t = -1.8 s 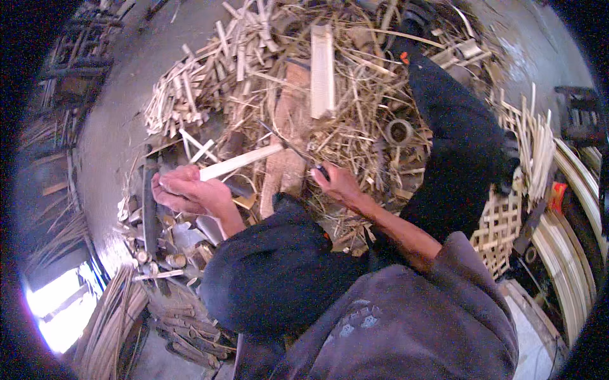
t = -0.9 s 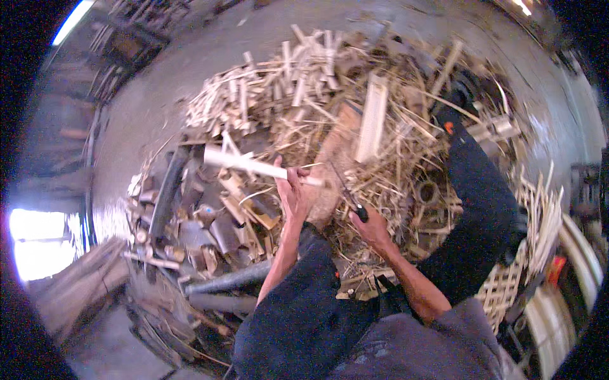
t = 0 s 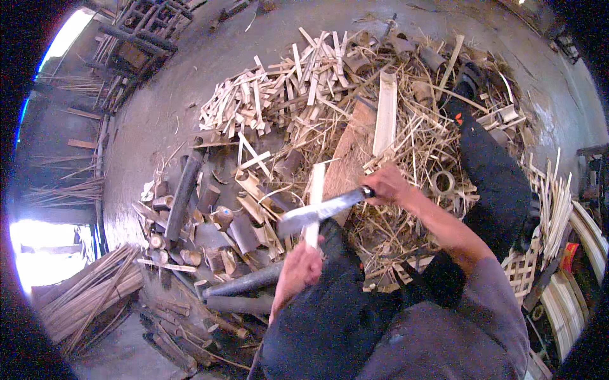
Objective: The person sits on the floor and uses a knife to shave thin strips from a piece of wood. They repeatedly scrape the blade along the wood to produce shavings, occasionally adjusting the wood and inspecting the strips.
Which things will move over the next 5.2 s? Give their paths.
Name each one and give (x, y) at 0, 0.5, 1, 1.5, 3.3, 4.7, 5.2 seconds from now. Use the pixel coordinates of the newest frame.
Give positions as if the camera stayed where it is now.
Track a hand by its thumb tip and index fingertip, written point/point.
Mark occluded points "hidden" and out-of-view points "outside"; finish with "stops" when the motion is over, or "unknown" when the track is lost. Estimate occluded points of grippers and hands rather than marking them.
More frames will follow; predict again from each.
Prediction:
large knife with black handle: (325, 209) (331, 188) (336, 192) (325, 203) (377, 138) (356, 166) (331, 153)
flat bamboo strip: (313, 214) (309, 218) (292, 195) (289, 195) (302, 179) (363, 194) (348, 188)
left hand: (313, 247)/(320, 238) (304, 221)/(312, 207) (252, 198)/(272, 200) (262, 186)/(279, 191) (295, 164)/(296, 163) (354, 192)/(372, 190) (340, 191)/(363, 184)
right hand: (366, 201)/(368, 190) (357, 214)/(365, 209) (352, 223)/(358, 216) (349, 212)/(354, 211) (396, 206)/(398, 168) (391, 221)/(375, 198) (374, 223)/(362, 186)

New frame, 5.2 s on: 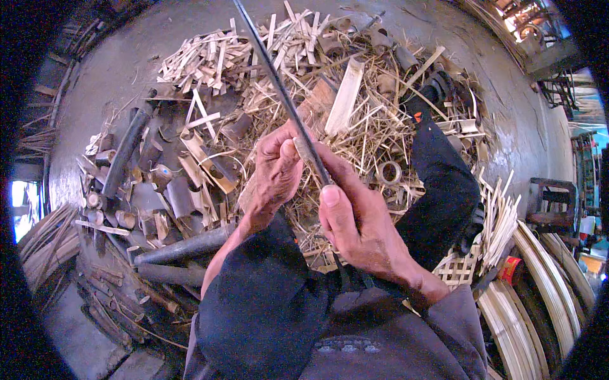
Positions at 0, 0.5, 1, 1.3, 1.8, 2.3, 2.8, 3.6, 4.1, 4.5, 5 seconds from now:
large knife with black handle: (288, 106) (256, 124) (244, 161) (250, 162) (275, 168) (297, 168) (301, 141) (322, 109) (323, 113) (312, 93) (292, 90)
flat bamboo strip: (299, 148) (276, 154) (241, 152) (244, 151) (249, 148) (245, 152) (252, 121) (318, 136) (320, 139) (319, 136) (308, 132)
left hand: (290, 148)/(314, 149) (247, 172)/(254, 171) (179, 146)/(196, 165) (182, 146)/(198, 154) (184, 136)/(202, 147) (171, 149)/(187, 157) (193, 117)/(242, 93) (311, 128)/(323, 135) (314, 131)/(325, 142) (311, 131)/(328, 140) (299, 127)/(314, 137)
right hand: (322, 185)/(314, 147) (291, 187)/(293, 167) (261, 187)/(269, 189) (271, 201)/(282, 179) (275, 180)/(279, 178) (294, 175)/(298, 178) (315, 180)/(318, 173) (353, 150)/(342, 188) (353, 157)/(346, 188) (341, 163)/(330, 138) (332, 168)/(323, 133)

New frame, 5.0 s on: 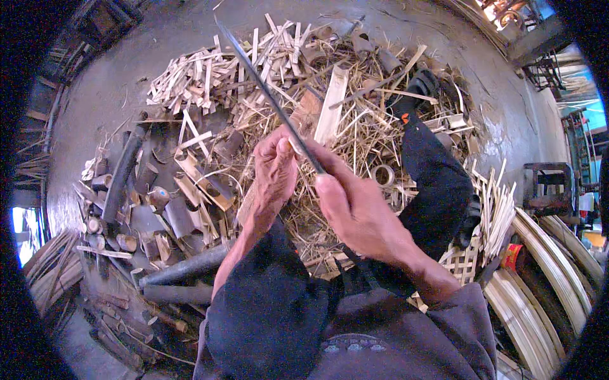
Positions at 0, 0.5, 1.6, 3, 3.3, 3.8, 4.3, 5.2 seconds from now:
large knife with black handle: (276, 106) (270, 114) (289, 110) (306, 97) (306, 97) (308, 97) (302, 97) (330, 109)
flat bamboo strip: (295, 145) (290, 150) (308, 126) (294, 134) (294, 134) (296, 133) (298, 133) (320, 130)
left hand: (286, 142)/(301, 150) (298, 162)/(286, 144) (307, 151)/(307, 145) (295, 159)/(289, 140) (295, 156)/(295, 137) (295, 157)/(292, 142) (299, 158)/(292, 142) (343, 93)/(334, 85)
right hand: (320, 178)/(309, 145) (312, 175)/(304, 149) (343, 146)/(335, 128) (321, 153)/(311, 148) (323, 153)/(310, 136) (323, 153)/(314, 142) (318, 159)/(314, 136) (334, 136)/(330, 127)

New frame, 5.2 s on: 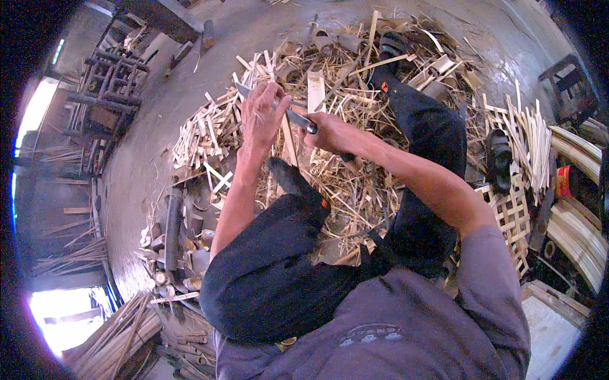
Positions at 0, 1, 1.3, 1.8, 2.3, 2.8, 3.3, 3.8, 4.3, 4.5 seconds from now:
large knife with black handle: (293, 116) (309, 122) (295, 121) (295, 100) (305, 152) (291, 156) (299, 166) (298, 176) (311, 182) (297, 185)
flat bamboo strip: (287, 138) (297, 134) (289, 142) (289, 143) (296, 137) (286, 134) (283, 142) (277, 144) (276, 145) (269, 144)
thin pale bamboo strip: hidden hidden hidden (300, 131) (307, 110) (290, 114) (293, 122) (291, 126) (295, 126) (290, 130)
left hand: (290, 100)/(280, 97) (301, 91)/(293, 88) (287, 101)/(281, 100) (277, 113)/(269, 111) (296, 97)/(288, 94) (279, 89)/(273, 88) (270, 104)/(263, 101) (259, 112)/(252, 110) (256, 114)/(251, 113) (248, 114)/(243, 112)
right hand: (307, 136)/(302, 130) (320, 141)/(322, 133) (298, 139)/(295, 126) (301, 123)/(300, 120) (315, 168)/(322, 163) (312, 175)/(319, 174) (313, 184)/(320, 183) (317, 188)/(321, 183) (317, 188)/(324, 186) (321, 201)/(326, 198)

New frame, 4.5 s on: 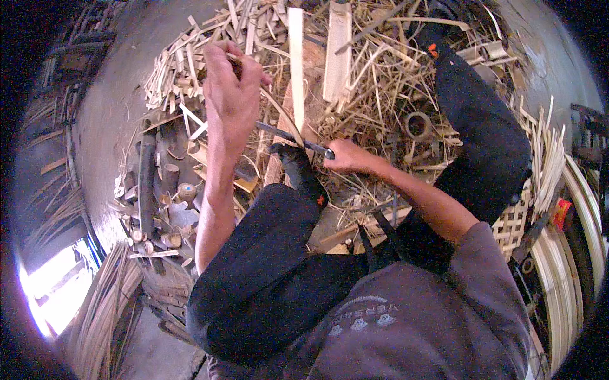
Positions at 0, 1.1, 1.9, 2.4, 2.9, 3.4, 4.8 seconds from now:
large knife with black handle: (297, 140) (318, 151) (285, 117) (302, 139) (312, 134) (319, 122) (302, 149)
flat bamboo strip: (277, 105) (306, 126) (270, 52) (246, 79) (288, 60) (236, 126) (204, 211)
thin pale bamboo strip: (297, 68) (310, 34) (295, 31) (277, 57) (284, 41) (288, 72) (288, 72)
left hand: (247, 55)/(238, 51) (324, 60)/(305, 58) (215, 122)/(173, 103) (270, 88)/(242, 66) (305, 50)/(295, 61) (223, 122)/(228, 109) (187, 216)/(193, 197)
right hand: (326, 165)/(330, 159) (331, 163)/(333, 150) (310, 149)/(321, 150) (320, 161)/(331, 162) (332, 155)/(343, 153) (334, 147)/(345, 140) (318, 154)/(320, 144)

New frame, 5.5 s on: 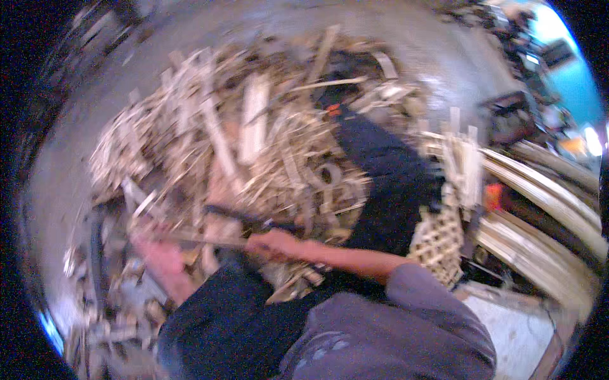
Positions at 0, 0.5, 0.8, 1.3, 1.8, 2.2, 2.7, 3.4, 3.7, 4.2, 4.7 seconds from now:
large knife with black handle: (249, 220) (249, 220) (249, 220) (249, 220) (249, 220) (249, 220) (250, 218) (270, 221) (215, 234) (219, 230) (238, 223)
flat bamboo strip: (202, 238) (230, 246) (210, 241) (226, 234) stops
thin pale bamboo strip: (221, 144) (221, 144) (221, 144) (203, 144) (164, 234) (181, 236) (153, 242) hidden hidden hidden hidden
left hand: (153, 228)/(165, 221) (159, 218)/(179, 224) (141, 211)/(152, 211) (166, 230)/(155, 231) (150, 190)/(169, 181) (157, 198)/(174, 193) (120, 247)/(128, 222) unknown
right hand: (255, 246)/(257, 252) (273, 256)/(276, 264) (262, 258)/(268, 262) (247, 177)/(248, 162) (254, 238)/(261, 248) (249, 245)/(257, 255) (268, 226)/(274, 220) (297, 242)/(302, 231) (247, 250)/(249, 238) (253, 241)/(260, 235) (261, 235)/(269, 229)

